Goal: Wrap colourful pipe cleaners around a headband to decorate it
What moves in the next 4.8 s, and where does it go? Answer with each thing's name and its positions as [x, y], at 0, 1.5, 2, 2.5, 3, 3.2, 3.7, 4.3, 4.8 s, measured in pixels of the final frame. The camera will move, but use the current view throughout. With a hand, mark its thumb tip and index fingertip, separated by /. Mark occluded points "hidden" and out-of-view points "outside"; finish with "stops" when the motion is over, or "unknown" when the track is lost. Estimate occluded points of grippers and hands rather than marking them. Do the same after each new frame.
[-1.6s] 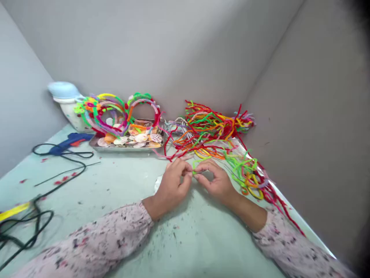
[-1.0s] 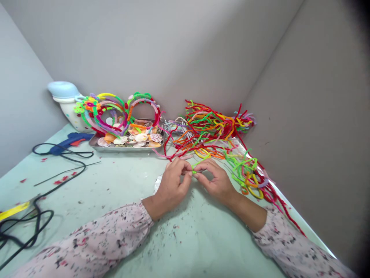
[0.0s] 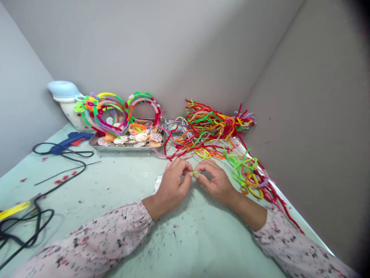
lime green pipe cleaner: [195, 172] [195, 173] [197, 175] [196, 175] [195, 174] [194, 175] [200, 162] [200, 158] [201, 158]
right hand: [196, 175]/[196, 174] [199, 170]/[197, 174] [200, 169]/[199, 177] [199, 170]/[198, 176] [199, 171]/[197, 175] [198, 171]/[197, 175] [204, 167]/[202, 167] [200, 169]/[196, 168] [200, 166]/[199, 171]

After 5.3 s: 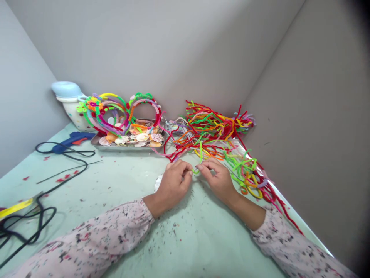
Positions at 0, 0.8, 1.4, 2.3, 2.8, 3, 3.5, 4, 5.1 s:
lime green pipe cleaner: [201, 158] [201, 157] [200, 158] [200, 157] [199, 157] [199, 157] [198, 161] [193, 168] [214, 162]
left hand: [191, 172]/[192, 175] [193, 173]/[193, 176] [192, 173]/[193, 177] [190, 170]/[193, 173] [188, 167]/[192, 169] [188, 166]/[191, 168] [187, 165]/[190, 167] [185, 164]/[189, 166] [188, 166]/[190, 171]
right hand: [200, 167]/[200, 172] [200, 167]/[198, 171] [200, 168]/[199, 172] [198, 169]/[196, 174] [196, 172]/[192, 169] [196, 173]/[192, 171] [194, 181]/[189, 174] [196, 174]/[193, 170] [199, 172]/[196, 170]

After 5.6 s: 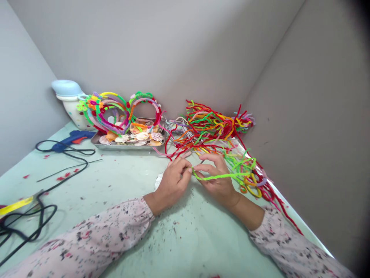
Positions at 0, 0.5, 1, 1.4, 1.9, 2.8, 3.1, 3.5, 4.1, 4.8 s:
lime green pipe cleaner: [219, 177] [219, 178] [220, 175] [220, 173] [213, 157] [204, 154] [203, 153] stops

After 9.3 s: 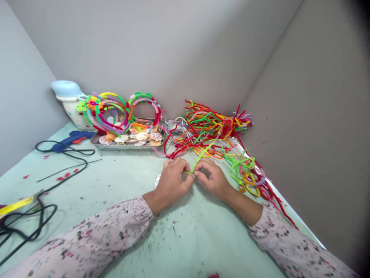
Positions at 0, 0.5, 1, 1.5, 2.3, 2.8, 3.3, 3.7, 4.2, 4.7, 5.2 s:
lime green pipe cleaner: [201, 156] [202, 156] [202, 154] [204, 152] [208, 153] [205, 153] stops
thin headband with pale pink wrapping: [166, 163] [168, 163] [168, 162] [169, 159] [176, 147] [175, 147] [177, 149] [177, 148] [179, 144] [179, 143] [182, 143]
left hand: [190, 174]/[189, 173] [191, 174]/[190, 174] [191, 174]/[191, 174] [193, 172]/[193, 173] [189, 160]/[186, 171] [191, 165]/[189, 169] [191, 165]/[190, 169] [193, 165]/[189, 170] [190, 167]/[189, 168] stops

